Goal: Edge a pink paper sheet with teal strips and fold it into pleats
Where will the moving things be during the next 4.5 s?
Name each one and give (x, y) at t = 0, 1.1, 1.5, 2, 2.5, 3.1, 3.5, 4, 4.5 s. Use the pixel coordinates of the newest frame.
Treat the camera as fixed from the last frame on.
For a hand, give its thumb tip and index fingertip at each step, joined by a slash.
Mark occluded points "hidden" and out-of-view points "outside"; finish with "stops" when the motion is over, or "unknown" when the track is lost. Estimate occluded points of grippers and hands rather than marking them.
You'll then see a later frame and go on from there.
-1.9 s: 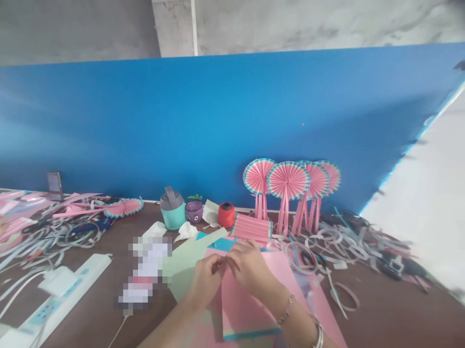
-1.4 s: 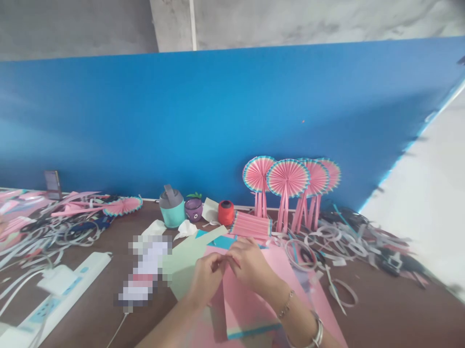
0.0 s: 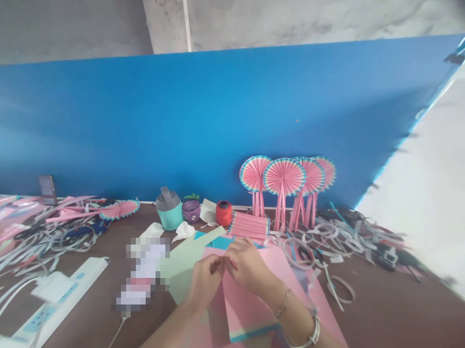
pink paper sheet with teal edge: (256, 296) (257, 292) (257, 292) (254, 304) (250, 302) (249, 303) (252, 302) stops
thin teal paper strip: hidden hidden hidden hidden hidden (244, 243) (248, 245) (232, 255) (234, 264)
left hand: (224, 260)/(227, 269) (226, 259)/(227, 268) (223, 258)/(221, 267) (218, 274)/(220, 262) (219, 265)/(220, 267) (225, 281)/(237, 282) (239, 295)/(247, 286) (221, 252)/(220, 262) (215, 258)/(217, 266)
right hand: (228, 258)/(227, 267) (230, 258)/(227, 264) (260, 225)/(257, 230) (270, 235)/(263, 235) (236, 257)/(223, 253) (247, 246)/(245, 247) (254, 240)/(256, 242) (244, 254)/(245, 254) (256, 266)/(253, 269)

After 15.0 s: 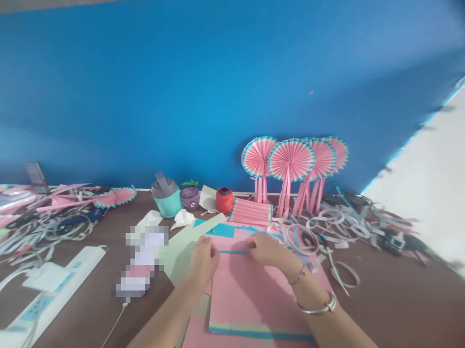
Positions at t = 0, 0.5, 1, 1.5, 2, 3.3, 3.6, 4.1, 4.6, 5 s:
left hand: (210, 252)/(214, 257) (210, 252)/(213, 257) (209, 252)/(214, 257) (210, 252)/(216, 252) (237, 275)/(244, 266) (237, 276)/(243, 259) (238, 277)/(244, 260) (226, 281)/(243, 267) stops
right hand: (254, 252)/(253, 257) (256, 253)/(255, 259) (256, 253)/(253, 257) (252, 252)/(250, 253) (251, 252)/(251, 256) (263, 254)/(268, 260) (262, 254)/(267, 255) (275, 248)/(274, 252) (265, 250)/(269, 248) (262, 227)/(258, 229)

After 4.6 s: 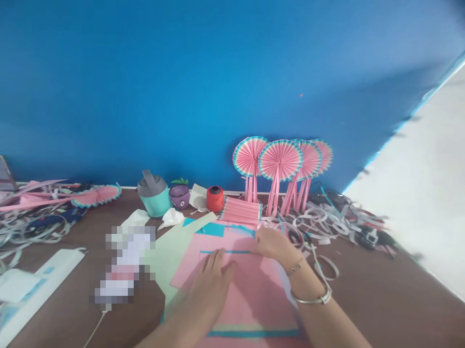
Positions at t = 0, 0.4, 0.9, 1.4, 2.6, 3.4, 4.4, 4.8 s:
pink paper sheet with teal edge: (243, 291) (242, 291) (237, 291) (231, 292) (228, 299) (227, 299) (224, 298) (224, 297)
thin teal paper strip: (225, 252) (225, 252) (215, 255) (210, 257) (204, 261) (203, 262) (200, 266) (199, 267)
thin teal paper strip: hidden (238, 226) (238, 223) (238, 223) (243, 225) (243, 216) (238, 257) (234, 251)
left hand: (214, 281)/(232, 267) (213, 280)/(231, 266) (210, 277)/(226, 271) (231, 282)/(242, 268) (231, 286)/(231, 288) (231, 287)/(231, 291) (226, 284)/(232, 289) (226, 284)/(231, 291)
right hand: (254, 248)/(257, 246) (252, 225)/(248, 228) (251, 223)/(247, 225) (249, 221)/(244, 223) (256, 219)/(251, 219) (248, 219)/(244, 221) (251, 252)/(243, 254) (247, 249)/(244, 253)

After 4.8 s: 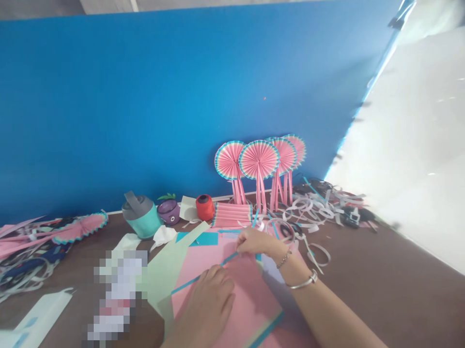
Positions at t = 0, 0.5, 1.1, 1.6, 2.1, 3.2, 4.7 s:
left hand: (227, 293)/(233, 299) (228, 290)/(232, 298) (225, 293)/(230, 296) (225, 293)/(231, 295) (217, 292)/(232, 288) (219, 292)/(233, 283) (222, 293)/(241, 278)
right hand: (243, 252)/(240, 257) (244, 253)/(241, 258) (242, 253)/(240, 256) (243, 254)/(241, 256) (242, 253)/(240, 257) (251, 251)/(246, 249) (251, 251)/(252, 252)

